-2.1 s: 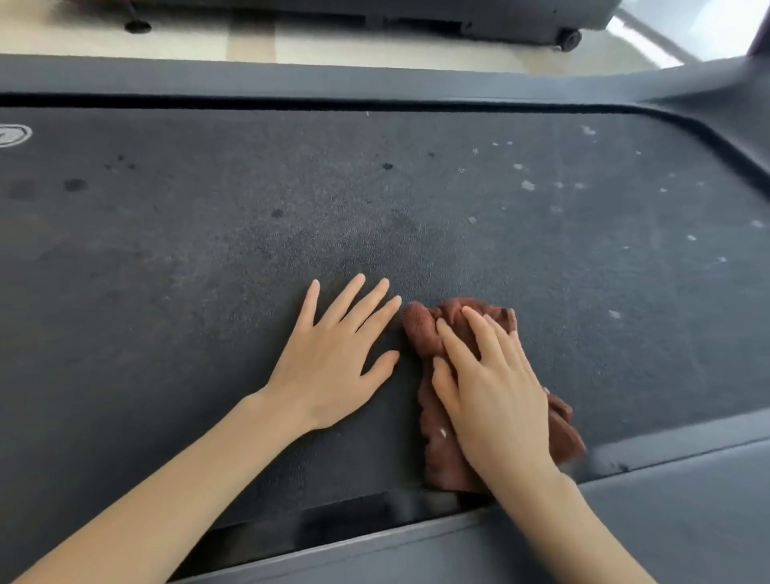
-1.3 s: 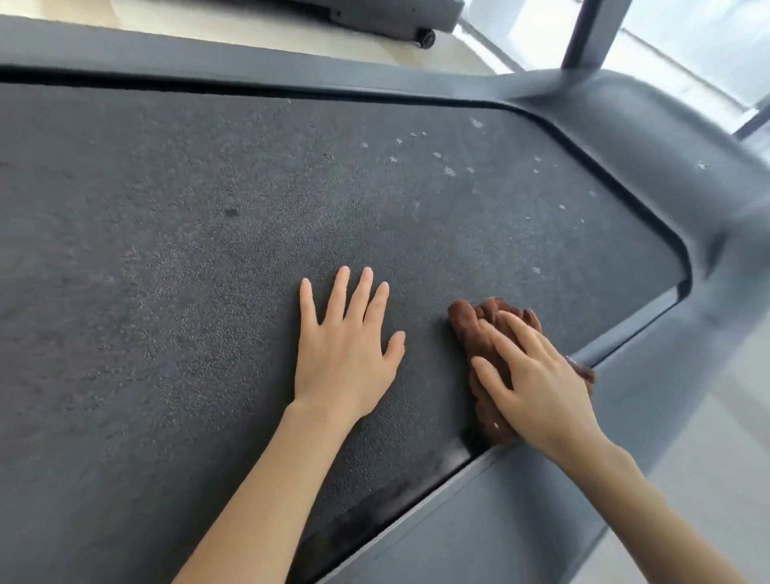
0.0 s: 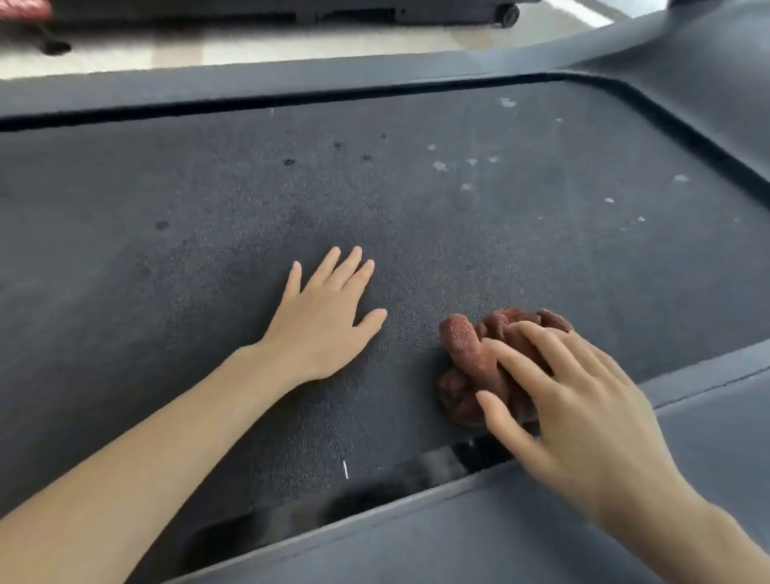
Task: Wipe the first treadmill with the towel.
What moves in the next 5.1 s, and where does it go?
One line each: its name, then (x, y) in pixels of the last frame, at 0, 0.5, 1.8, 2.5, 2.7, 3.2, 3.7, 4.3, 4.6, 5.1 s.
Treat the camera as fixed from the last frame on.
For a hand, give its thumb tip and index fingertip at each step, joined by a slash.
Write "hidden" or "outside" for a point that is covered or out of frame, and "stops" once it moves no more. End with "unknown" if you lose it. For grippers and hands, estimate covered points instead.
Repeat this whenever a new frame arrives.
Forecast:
brown towel: (499, 367) (489, 319) (592, 502) (552, 350) (557, 311) (584, 338) (620, 307) (713, 215) (760, 289) (766, 253)
left hand: (380, 304)/(369, 250) (370, 326)/(366, 273) (373, 357)/(364, 296) (461, 299)/(452, 241) (461, 309)/(452, 260) (460, 310)/(456, 253) (512, 308)/(507, 250) (629, 264)/(621, 222) (629, 267)/(618, 225) (611, 275)/(592, 247)
right hand: (489, 385)/(491, 350) (424, 292)/(435, 277) (527, 448)/(516, 435) (484, 311)/(501, 294) (500, 266)/(521, 254) (517, 322)/(547, 274) (572, 274)/(578, 243) (680, 185)/(685, 175) (708, 273)/(706, 257) (725, 218)/(739, 216)

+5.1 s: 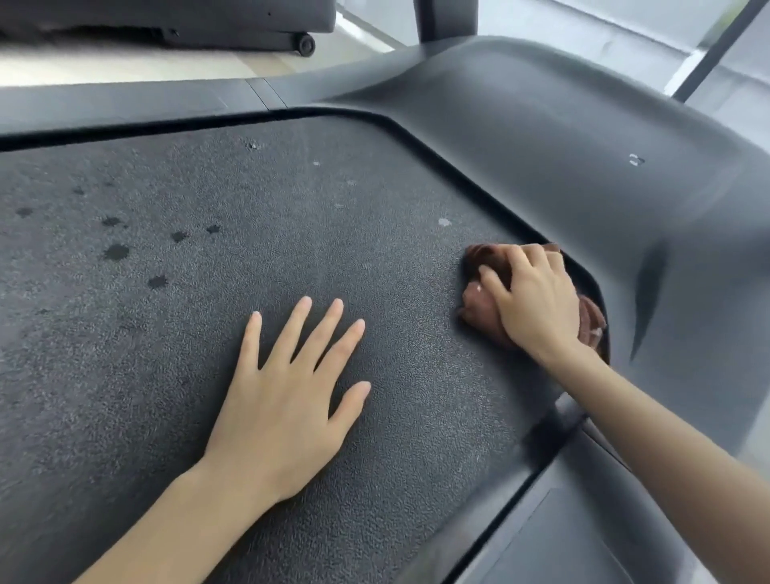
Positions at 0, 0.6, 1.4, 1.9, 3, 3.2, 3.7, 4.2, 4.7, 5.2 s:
brown towel: (526, 299) (494, 242) outside hidden hidden hidden hidden hidden hidden hidden
left hand: (361, 382)/(350, 331) (362, 376)/(358, 309) outside unknown
right hand: (483, 266)/(498, 259) (458, 210)/(466, 218) outside unknown

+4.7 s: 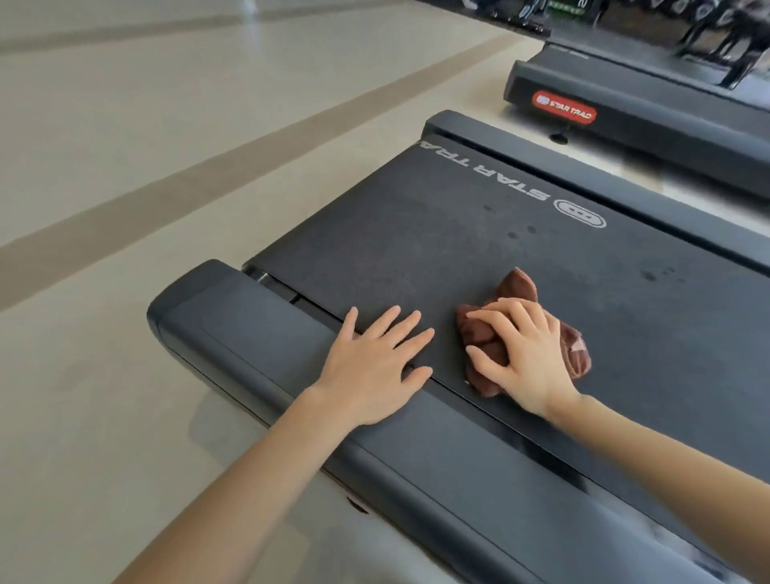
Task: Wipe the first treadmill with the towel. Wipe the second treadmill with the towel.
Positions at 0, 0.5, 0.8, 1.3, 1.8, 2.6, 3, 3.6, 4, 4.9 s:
brown towel: (517, 337) (410, 238) (414, 243) (396, 205) hidden hidden hidden hidden outside outside
left hand: (428, 363)/(432, 318) (348, 254)/(339, 224) (345, 264)/(335, 238) (301, 215)/(310, 197) unknown
right hand: (468, 347)/(467, 316) (359, 251)/(369, 232) (366, 251)/(380, 236) (347, 193)/(370, 206) unknown

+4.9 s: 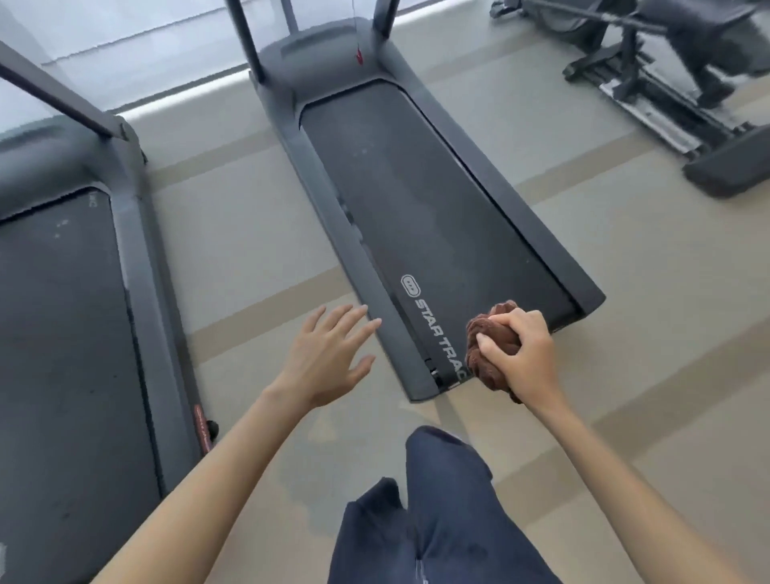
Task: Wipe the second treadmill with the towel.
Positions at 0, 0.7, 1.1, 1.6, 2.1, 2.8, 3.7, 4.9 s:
brown towel: (494, 349) (467, 295) (447, 310) (447, 312) (442, 320) (441, 334) (451, 339) (482, 282)
left hand: (372, 354)/(378, 317) (393, 263)/(409, 248) (398, 279)/(415, 274) (416, 301)/(428, 296) (422, 306)/(435, 304) (422, 308)/(435, 304) (422, 309)/(435, 304) (419, 287)/(432, 277)
right hand: (479, 337)/(481, 329) (460, 282)/(467, 281) (445, 298)/(449, 301) (438, 302)/(445, 304) (439, 310)/(449, 306) (431, 319)/(442, 323) (443, 323)/(452, 326) (471, 264)/(484, 266)

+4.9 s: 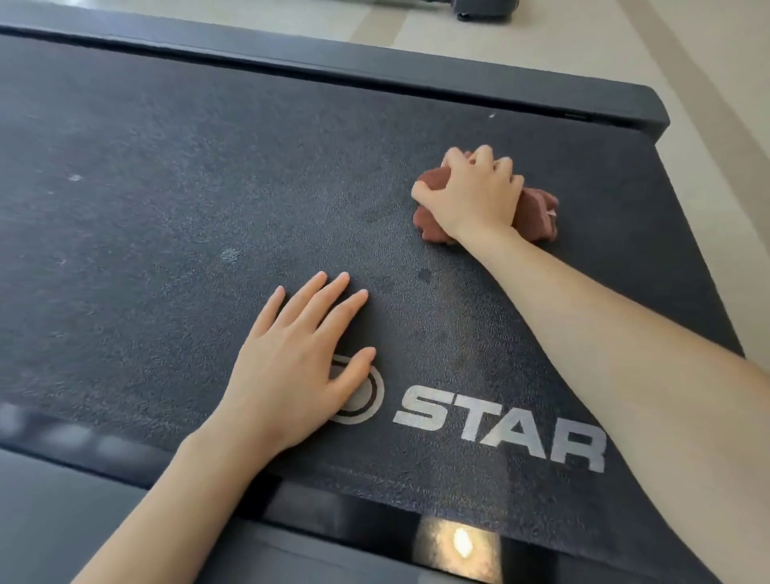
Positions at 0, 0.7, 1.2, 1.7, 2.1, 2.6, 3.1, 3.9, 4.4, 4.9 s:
brown towel: (479, 205) (427, 252) (414, 427) (371, 255) (351, 212) (255, 209) (267, 312) (218, 352) (94, 258) (224, 352)
left hand: (371, 347)/(366, 286) (310, 346)/(323, 292) (257, 385)/(288, 318) (230, 363)/(261, 301) (237, 363)/(260, 301) (121, 309)/(109, 258) (30, 326)/(29, 276) outside outside (23, 372)/outside
right hand: (418, 182)/(445, 170) (355, 235)/(384, 222) (330, 436)/(359, 387) (296, 233)/(328, 227) (279, 214)/(307, 192) (179, 215)/(204, 195) (199, 360)/(206, 319) (151, 411)/(156, 364) outside/(8, 247) (139, 406)/(159, 361)

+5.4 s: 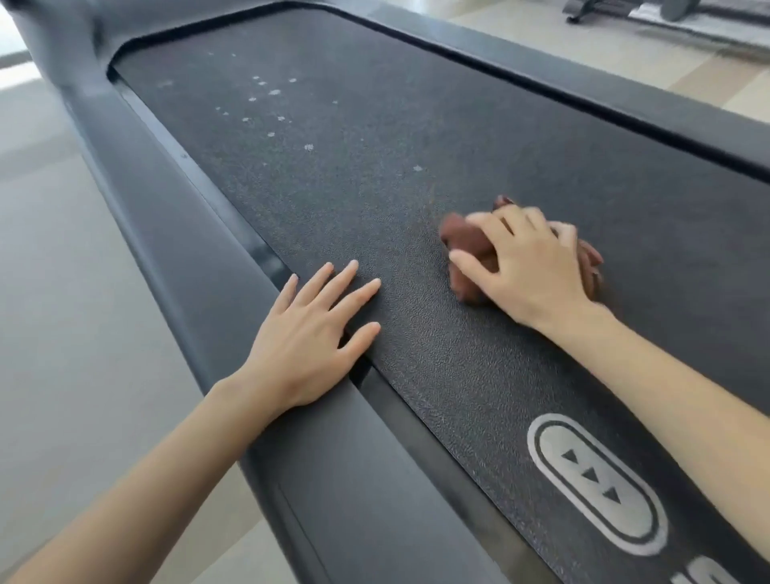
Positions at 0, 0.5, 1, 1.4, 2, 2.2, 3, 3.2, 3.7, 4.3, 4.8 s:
brown towel: (515, 253) (489, 180) (510, 276) (460, 290) (393, 214) (370, 269) (372, 153) (366, 136) (338, 240) (309, 198) (327, 130)
left hand: (376, 321)/(380, 271) (397, 290)/(400, 247) (388, 298)/(393, 255) (290, 248)/(300, 220) (268, 216)/(291, 191) (268, 222)/(291, 190) (262, 217)/(286, 181) (265, 213)/(282, 179) (242, 200)/(254, 171) (217, 196)/(216, 169) (224, 165)/(240, 139)
right hand: (453, 252)/(470, 225) (440, 160)/(463, 150) (439, 271)/(462, 247) (390, 287)/(411, 269) (333, 199)/(363, 186) (317, 246)/(355, 238) (328, 141)/(350, 129) (321, 121)/(342, 112) (279, 244)/(301, 233) (257, 195)/(283, 183) (286, 115)/(310, 106)

